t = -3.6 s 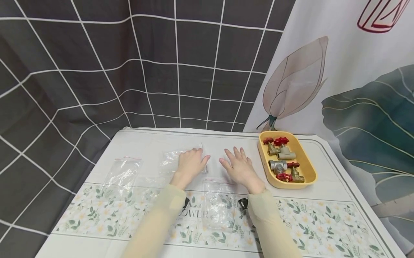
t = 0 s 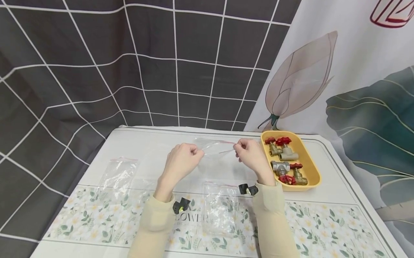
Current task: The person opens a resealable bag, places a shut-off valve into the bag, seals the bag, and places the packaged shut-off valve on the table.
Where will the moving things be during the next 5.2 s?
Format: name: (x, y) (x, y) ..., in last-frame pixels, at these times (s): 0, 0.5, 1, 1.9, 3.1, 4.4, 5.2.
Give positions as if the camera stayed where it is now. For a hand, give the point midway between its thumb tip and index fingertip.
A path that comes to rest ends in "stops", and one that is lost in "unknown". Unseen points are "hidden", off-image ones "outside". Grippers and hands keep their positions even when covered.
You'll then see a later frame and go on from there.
left hand: (197, 157) (205, 152) (206, 142) (210, 149) (211, 150) stops
right hand: (239, 149) (236, 150) (233, 154) (257, 145) (284, 148) (277, 165) (279, 166)

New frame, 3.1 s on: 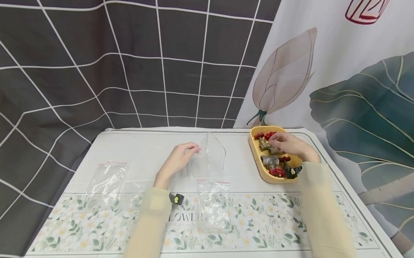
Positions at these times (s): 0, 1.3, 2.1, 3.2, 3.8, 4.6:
silver shut-off valve with red handwheel: (272, 166) (274, 166) (274, 167) (272, 147) (264, 131) (237, 135)
right hand: (272, 143) (267, 160) (269, 161) (275, 143) (271, 123) (246, 126)

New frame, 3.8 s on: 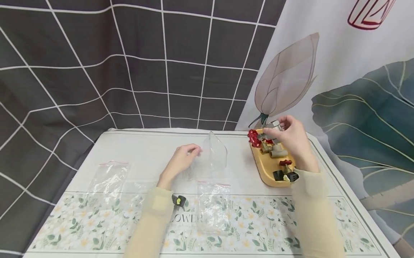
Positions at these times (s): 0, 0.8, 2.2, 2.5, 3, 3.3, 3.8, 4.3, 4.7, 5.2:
clear resealable plastic bag: (210, 157) (212, 156) (208, 155) (208, 155) (204, 161) (203, 161) (203, 161) (201, 157) (199, 154) (201, 151)
silver shut-off valve with red handwheel: (266, 133) (238, 137) (225, 141) (218, 144) (213, 150) (213, 151) (210, 153) (206, 154) (203, 152) (202, 151)
left hand: (203, 150) (205, 149) (204, 146) (206, 146) (212, 148) (211, 146) (212, 142) (208, 140) (204, 137) (197, 133)
right hand: (273, 126) (247, 128) (231, 134) (225, 137) (217, 143) (216, 145) (213, 147) (207, 150) (205, 149) (220, 143)

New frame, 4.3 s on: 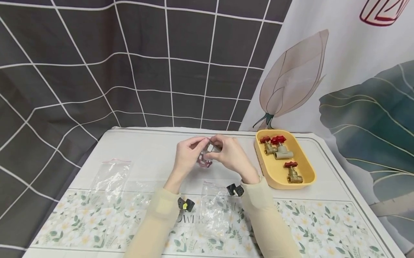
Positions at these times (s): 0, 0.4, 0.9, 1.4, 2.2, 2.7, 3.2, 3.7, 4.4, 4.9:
clear resealable plastic bag: (203, 158) (202, 154) (203, 151) (204, 152) (207, 152) (215, 156) (217, 157) (215, 157) stops
silver shut-off valve with red handwheel: (208, 154) (206, 152) (204, 151) (203, 154) (205, 158) (218, 163) (218, 163) (218, 164) stops
left hand: (211, 140) (207, 136) (199, 132) (199, 132) (194, 131) (202, 141) stops
right hand: (209, 150) (208, 149) (223, 143) (216, 161) (232, 145) (240, 145) (244, 143) (228, 132) (212, 141) (207, 143)

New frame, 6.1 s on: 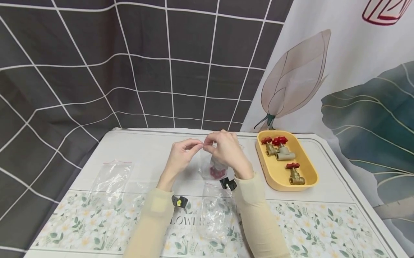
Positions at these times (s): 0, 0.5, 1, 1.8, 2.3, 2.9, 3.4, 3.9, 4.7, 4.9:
right hand: (207, 148) (210, 150) (212, 149) (217, 150) (217, 150) (218, 150) (221, 151) (221, 149) (223, 150) (226, 151)

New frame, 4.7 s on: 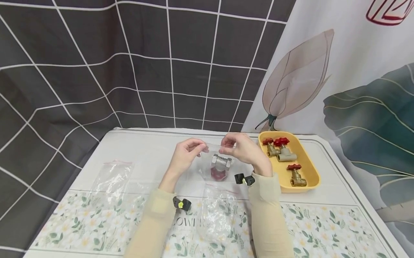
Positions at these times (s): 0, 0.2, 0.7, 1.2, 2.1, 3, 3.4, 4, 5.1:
right hand: (224, 151) (227, 152) (226, 152) (226, 152) (227, 151) (231, 154) (231, 153) (236, 153) (235, 155)

